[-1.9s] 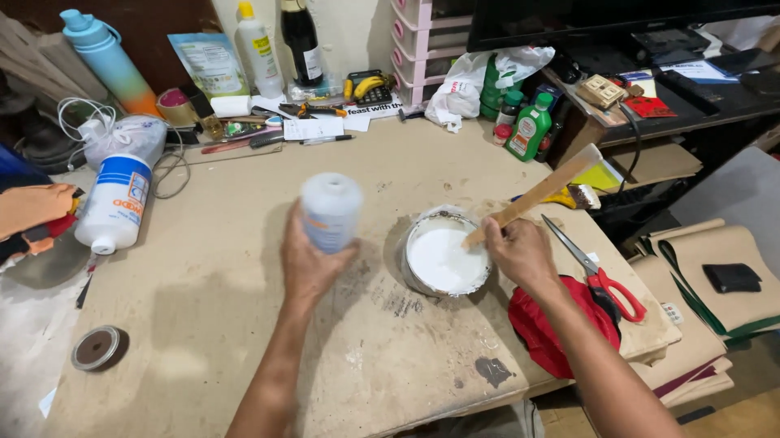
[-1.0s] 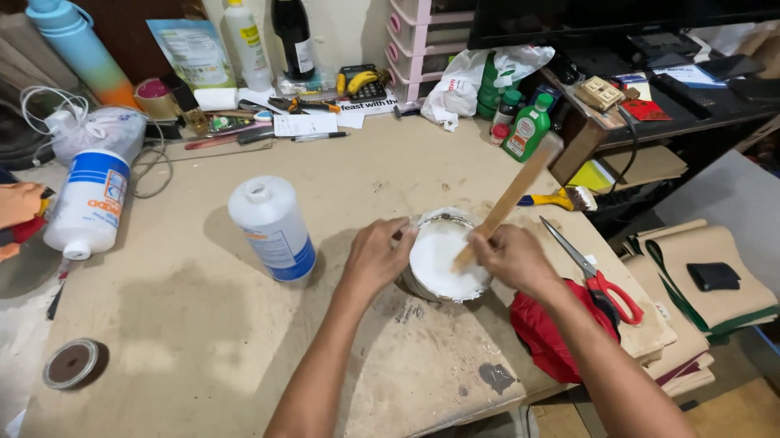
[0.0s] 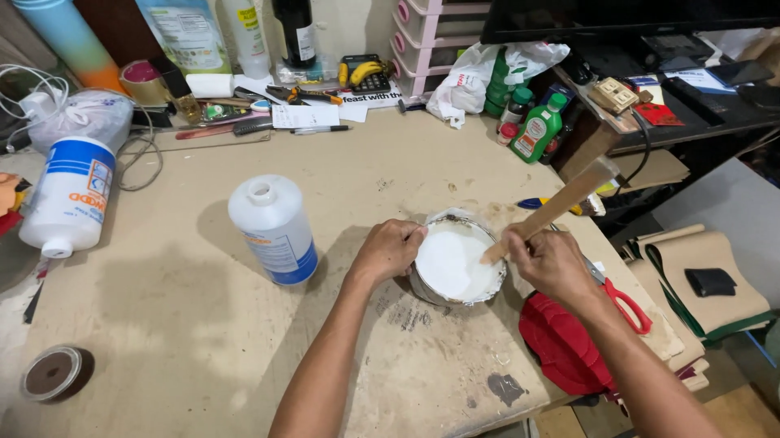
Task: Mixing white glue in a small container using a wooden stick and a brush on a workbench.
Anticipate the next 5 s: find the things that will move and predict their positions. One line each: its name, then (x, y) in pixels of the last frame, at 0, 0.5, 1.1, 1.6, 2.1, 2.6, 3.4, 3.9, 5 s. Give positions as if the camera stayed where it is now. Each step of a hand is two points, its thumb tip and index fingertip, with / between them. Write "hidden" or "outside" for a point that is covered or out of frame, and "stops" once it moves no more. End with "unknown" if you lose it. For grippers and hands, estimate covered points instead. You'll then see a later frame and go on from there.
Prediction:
flat wooden stirring stick: (548, 211) (544, 195) (532, 199) (526, 212) (528, 190) (485, 246) (542, 214) (525, 224) (523, 204)
left hand: (418, 230)/(425, 252) (418, 232)/(426, 244) (418, 231)/(426, 237) (418, 226)/(427, 236) (420, 229)/(430, 233) (418, 231)/(428, 235) (452, 319)/(439, 218) (447, 311)/(433, 222) (416, 237)/(424, 230)
right hand: (498, 240)/(524, 270) (491, 238)/(508, 265) (490, 239)/(507, 272) (480, 248)/(484, 274) (478, 236)/(486, 260) (447, 243)/(435, 242) (482, 250)/(491, 278) (483, 268)/(491, 293) (487, 247)/(491, 273)

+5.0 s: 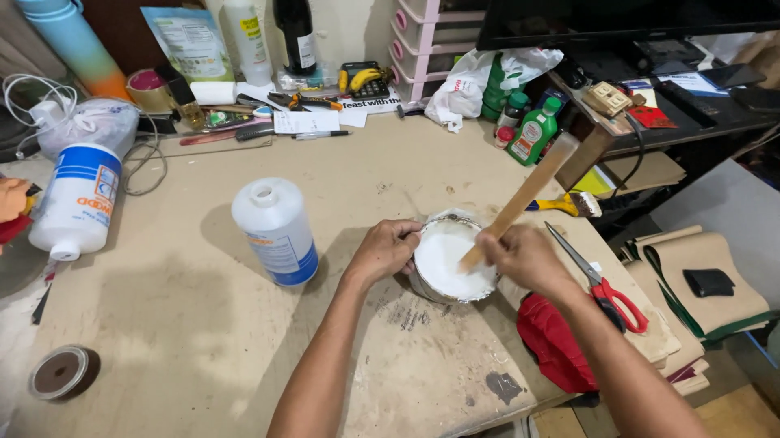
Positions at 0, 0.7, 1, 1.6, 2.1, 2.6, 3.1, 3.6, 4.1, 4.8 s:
flat wooden stirring stick: (518, 203) (498, 224) (483, 265) (517, 231) (523, 199) (526, 190) (502, 206) (520, 223) (540, 204) (549, 200)
right hand: (483, 246)/(488, 271) (460, 272)/(461, 286) (450, 254)/(436, 253) (466, 267)/(477, 288) (488, 240)/(503, 267) (481, 227)/(484, 252) (468, 241)/(476, 266) (460, 248)/(461, 257) (504, 251)/(513, 276) (489, 236)/(488, 265)

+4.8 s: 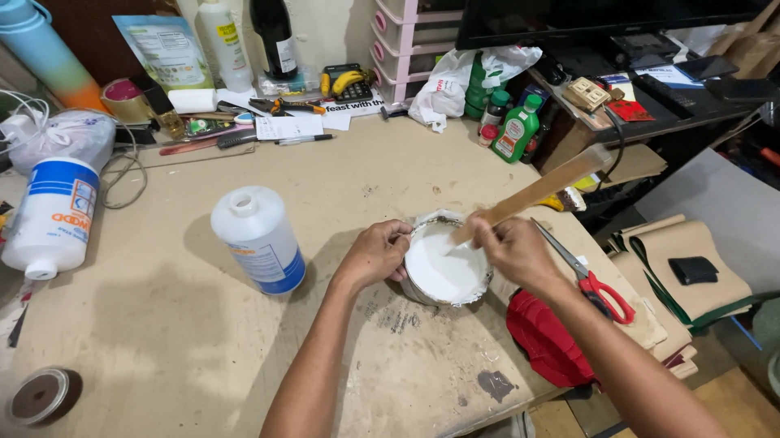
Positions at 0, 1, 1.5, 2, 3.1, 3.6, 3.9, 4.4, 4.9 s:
flat wooden stirring stick: (530, 196) (497, 200) (485, 187) (474, 213) (530, 197) (528, 189) (520, 189) (492, 206) (501, 183)
right hand: (473, 235)/(473, 263) (451, 242)/(456, 264) (450, 230)/(465, 256) (437, 256)/(445, 276) (480, 238)/(496, 270) (476, 237)/(492, 264) (474, 238)/(482, 261) (461, 246)/(471, 270) (458, 228)/(465, 254)

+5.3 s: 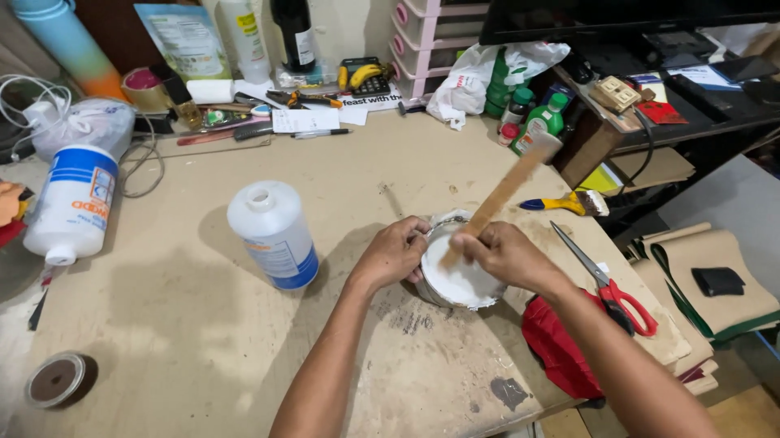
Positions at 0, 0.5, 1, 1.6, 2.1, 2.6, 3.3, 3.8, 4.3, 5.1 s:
flat wooden stirring stick: (500, 201) (502, 223) (526, 191) (545, 206) (540, 195) (521, 193) (509, 199) (509, 182) (469, 254) (572, 186)
small round glue container: (462, 260) (461, 259) (465, 261) (463, 260) (451, 253) (450, 250) (451, 253) stops
left hand: (420, 241)/(428, 235) (419, 240)/(428, 234) (420, 241)/(426, 236) (420, 241)/(424, 235) (410, 236)/(412, 227) (409, 234)/(413, 226) (409, 234)/(418, 227) stops
right hand: (465, 244)/(476, 270) (460, 268)/(473, 289) (490, 230)/(501, 242) (489, 245)/(493, 273) (496, 239)/(507, 269) (470, 238)/(478, 263) (461, 235)/(467, 264) (476, 231)/(491, 253) (446, 266)/(432, 263) (501, 219)/(493, 249)

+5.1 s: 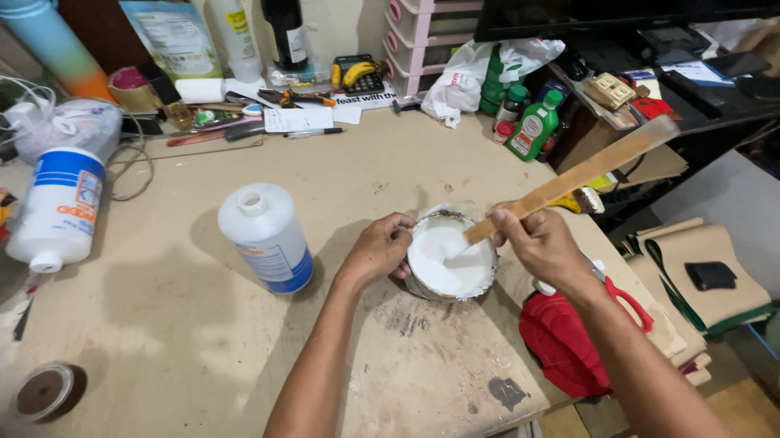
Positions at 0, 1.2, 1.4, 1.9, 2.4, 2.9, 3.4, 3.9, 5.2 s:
flat wooden stirring stick: (567, 183) (511, 199) (508, 197) (505, 176) (505, 246) (530, 195) (520, 196) (546, 179) (503, 185)
left hand: (407, 234)/(413, 229) (406, 236)/(414, 230) (407, 235)/(416, 230) (409, 236)/(418, 231) (409, 233)/(419, 229) (402, 255)/(411, 240) (468, 323)/(415, 226) (473, 304)/(426, 229) (471, 305)/(426, 231)
right hand: (496, 216)/(488, 247) (475, 244)/(486, 267) (466, 239)/(471, 265) (465, 227)/(474, 248) (465, 284)/(452, 282) (486, 229)/(480, 228) (473, 237)/(480, 265) (497, 227)/(505, 253) (475, 231)/(483, 252)

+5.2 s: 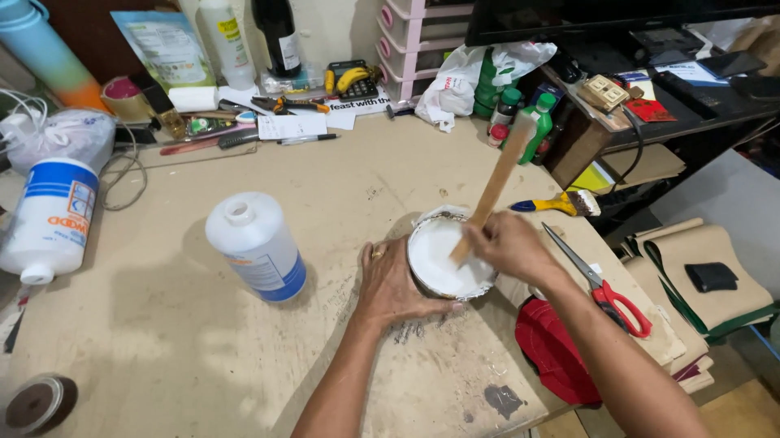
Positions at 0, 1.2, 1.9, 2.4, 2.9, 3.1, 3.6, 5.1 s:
flat wooden stirring stick: (494, 189) (476, 247) (495, 203) (499, 209) (524, 204) (485, 201) (514, 213) (516, 186)
right hand: (466, 234)/(475, 256) (439, 248)/(428, 246) (453, 239)/(460, 261) (450, 253)/(461, 278) (472, 252)/(489, 280) (447, 241)/(464, 266) (465, 260)/(473, 281) (477, 230)/(489, 255)

